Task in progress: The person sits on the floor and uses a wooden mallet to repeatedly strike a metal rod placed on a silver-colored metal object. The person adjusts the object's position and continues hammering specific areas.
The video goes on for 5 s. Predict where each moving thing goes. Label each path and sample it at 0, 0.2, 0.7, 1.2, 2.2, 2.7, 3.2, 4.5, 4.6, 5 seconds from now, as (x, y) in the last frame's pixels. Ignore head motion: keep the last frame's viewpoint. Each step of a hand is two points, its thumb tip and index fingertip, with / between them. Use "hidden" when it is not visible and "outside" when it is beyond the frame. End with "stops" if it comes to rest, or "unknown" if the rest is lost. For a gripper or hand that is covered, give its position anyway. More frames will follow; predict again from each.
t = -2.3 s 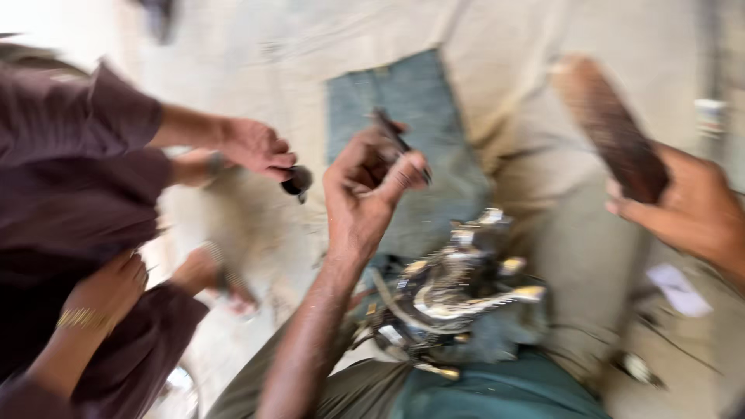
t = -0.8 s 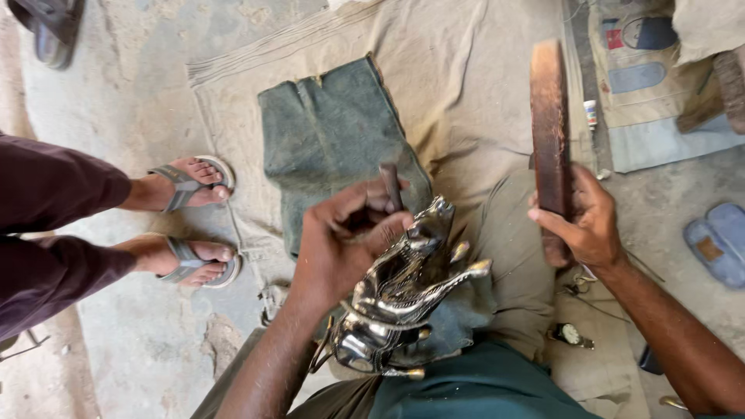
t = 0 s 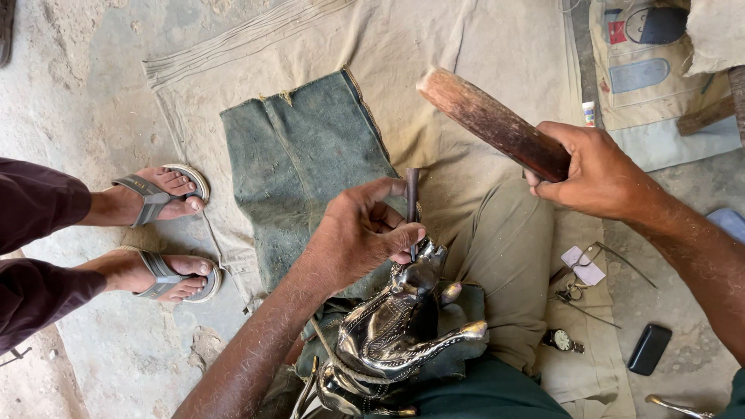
wooden mallet stick: (498, 126) (494, 131) (497, 162) (538, 136) (623, 192) (551, 242) (631, 190) (586, 204) (563, 203) (602, 173)
metal rod chisel: (412, 209) (415, 208) (422, 208) (425, 210) (465, 245) (455, 266) (448, 212) (464, 226) (463, 225) (439, 221)
left hand: (422, 230)/(418, 195) (419, 232)/(411, 195) (424, 240)/(417, 195) (428, 241)/(421, 205) (451, 275)/(475, 234) (434, 286)/(474, 264) (439, 245)/(455, 205) (448, 260)/(476, 216) (442, 257)/(465, 216) (439, 253)/(449, 216)
right hand: (535, 189)/(530, 172) (540, 186)/(530, 162) (553, 197)/(543, 182) (553, 211)/(539, 186) (555, 244)/(560, 229) (570, 251)/(579, 231) (554, 266)/(566, 232) (547, 256)/(551, 226) (546, 257)/(547, 231) (552, 244)/(556, 210)

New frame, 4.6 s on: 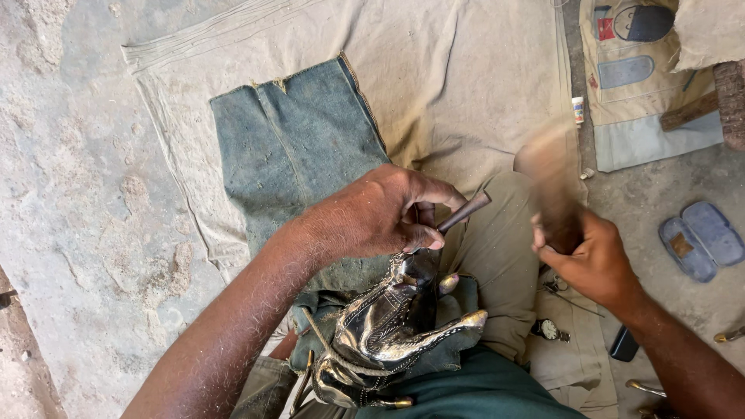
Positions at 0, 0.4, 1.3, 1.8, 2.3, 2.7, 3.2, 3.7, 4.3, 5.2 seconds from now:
wooden mallet stick: (554, 196) (593, 165) (562, 165) (581, 136) (516, 174) (515, 167) (523, 150) (564, 120) (643, 153) (666, 232)
metal rod chisel: (460, 215) (437, 211) (443, 210) (440, 206) (434, 206) (426, 207) (423, 220) (420, 224) (446, 215) (472, 247)
left hand: (440, 247)/(462, 207) (437, 243)/(447, 206) (432, 241)/(458, 192) (428, 238)/(446, 195) (428, 242)/(438, 201) (425, 244)/(428, 201) (425, 252)/(430, 202) (420, 260)/(422, 215) (435, 249)/(447, 205) (451, 266)/(482, 234)
right hand: (537, 248)/(539, 223) (544, 235)/(549, 202) (571, 222)/(572, 192) (565, 214)/(562, 190) (560, 214)/(548, 188) (562, 208)/(549, 182) (572, 206)/(558, 175) (576, 202)/(572, 168) (570, 262)/(583, 212) (558, 274)/(572, 266)

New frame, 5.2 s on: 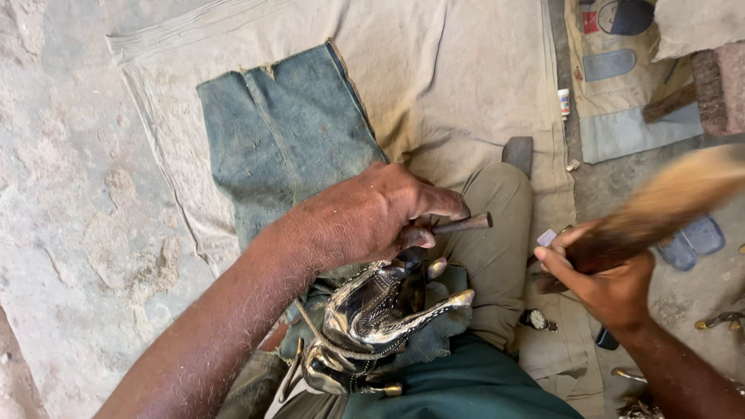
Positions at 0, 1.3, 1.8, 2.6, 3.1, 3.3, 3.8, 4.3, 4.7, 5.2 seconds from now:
wooden mallet stick: (646, 212) (540, 126) (570, 115) (545, 157) (576, 123) (623, 129) (571, 169) (586, 58) (500, 100) (534, 76)
metal rod chisel: (459, 225) (412, 192) (421, 198) (420, 197) (418, 197) (416, 197) (386, 194) (390, 180) (397, 179) (400, 183)
left hand: (438, 244)/(468, 212) (412, 224)/(409, 185) (417, 232)/(424, 183) (417, 229)/(421, 186) (415, 232)/(416, 190) (412, 234)/(413, 195) (401, 226)/(386, 197) (401, 211)/(390, 178) (404, 214)/(391, 185) (408, 217)/(393, 185)
right hand: (544, 256)/(557, 248) (568, 199)/(573, 127) (580, 207)/(574, 141) (575, 215)/(570, 155) (573, 209)/(573, 159) (583, 198)/(589, 146) (548, 206)/(550, 175) (573, 149)/(584, 110) (569, 136)/(557, 93) (564, 152)/(546, 107)

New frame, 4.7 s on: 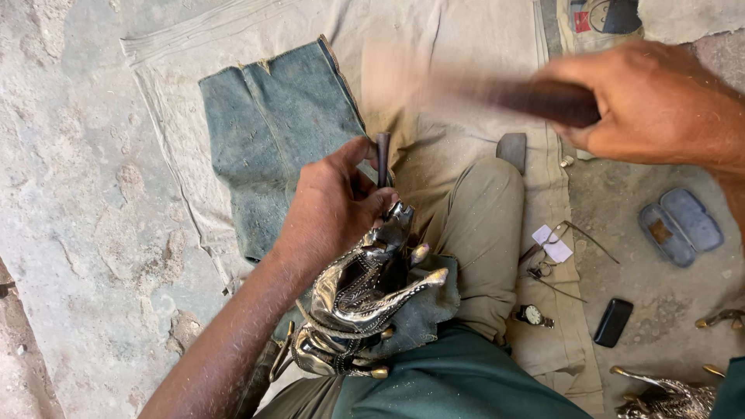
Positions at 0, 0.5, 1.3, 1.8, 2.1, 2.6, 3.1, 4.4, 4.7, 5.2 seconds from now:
wooden mallet stick: (483, 91) (512, 66) (585, 87) (601, 102) (546, 140) (521, 183) (584, 165) (617, 193) (584, 194) (667, 158)
metal rod chisel: (383, 165) (385, 168) (396, 178) (401, 187) (407, 196) (410, 210) (410, 220) (426, 202) stops
left hand: (390, 200)/(378, 172) (393, 201)/(378, 171) (401, 213)/(397, 162) (402, 218)/(403, 174) (402, 225)/(409, 179) (401, 237)/(418, 199) (399, 244)/(423, 207) (406, 231)/(442, 193) stops
right hand: (550, 125)/(538, 84) (541, 138)/(524, 95) (567, 173)/(577, 140) (561, 186)/(568, 162) (566, 199)/(577, 181) (574, 213)/(572, 180) (587, 215)/(592, 181) (548, 261)/(560, 236) (561, 256)/(577, 230) (585, 231)/(597, 207)

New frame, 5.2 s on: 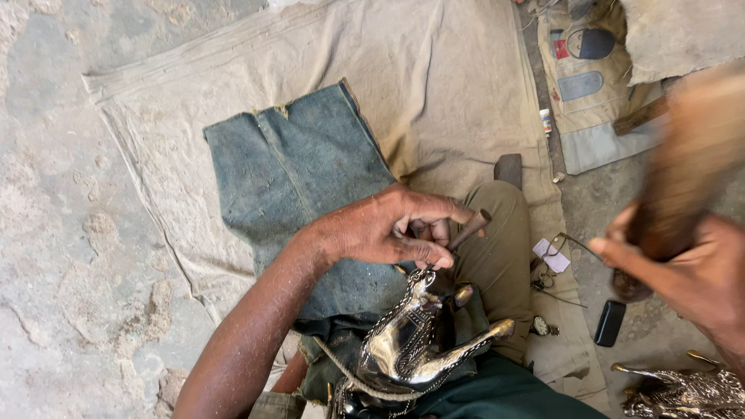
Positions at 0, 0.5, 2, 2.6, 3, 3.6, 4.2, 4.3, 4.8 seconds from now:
wooden mallet stick: (681, 180) (572, 215) (626, 120) (660, 132) (601, 116) (523, 195) (658, 120) (621, 120) (524, 178)
metal rod chisel: (464, 234) (459, 236) (442, 228) (436, 234) (426, 230) (428, 243) (424, 242) (424, 245) (424, 248)
left hand: (452, 266)/(481, 224) (446, 266)/(474, 229) (439, 262)/(452, 213) (437, 270)/(447, 223) (430, 261)/(432, 211) (433, 275)/(438, 239) (432, 276)/(426, 243) (430, 279)/(429, 243) (430, 282)/(426, 249)
right hand: (608, 250)/(618, 227) (595, 253)/(605, 241) (585, 211)/(577, 182) (591, 206)/(593, 170) (599, 196)/(598, 162) (598, 205)/(584, 180) (602, 189)/(609, 156) (599, 205)/(596, 174) (608, 205)/(595, 176)

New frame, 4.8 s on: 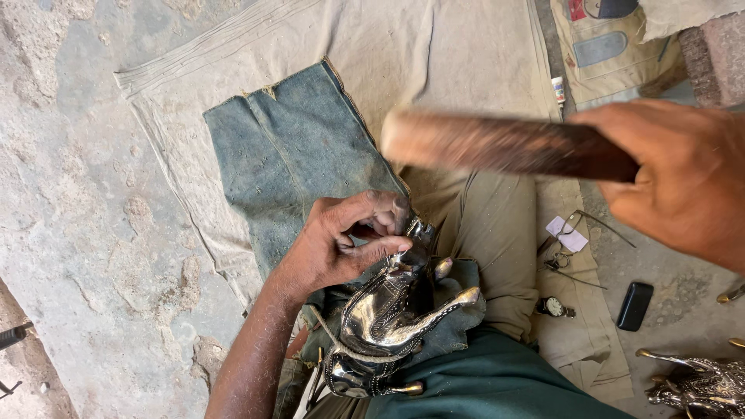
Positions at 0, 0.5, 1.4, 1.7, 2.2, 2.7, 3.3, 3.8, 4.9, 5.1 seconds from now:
wooden mallet stick: (510, 144) (612, 95) (475, 145) (489, 92) (515, 141) (526, 185) (533, 231) (619, 197) (569, 138) (544, 164)
metal rod chisel: (399, 216) (403, 196) (409, 196) (411, 193) (437, 205) (452, 217) (462, 247) (436, 222) (446, 204) (444, 202)
left hand: (405, 249)/(401, 217) (419, 225)/(405, 203) (424, 225)/(408, 193) (423, 226)/(409, 194) (438, 240)/(438, 189) (445, 247)/(453, 207) (444, 244)/(477, 233) (437, 242)/(437, 223) (432, 227)/(445, 195) (437, 224)/(446, 189)
right hand: (599, 169)/(585, 138) (578, 184)/(581, 150) (568, 157)/(551, 141) (553, 151)/(540, 132) (555, 196)/(548, 174) (549, 236)/(550, 221) (560, 250)/(568, 232) (547, 244)/(562, 231) (573, 210)/(572, 181) (590, 211)/(585, 187)

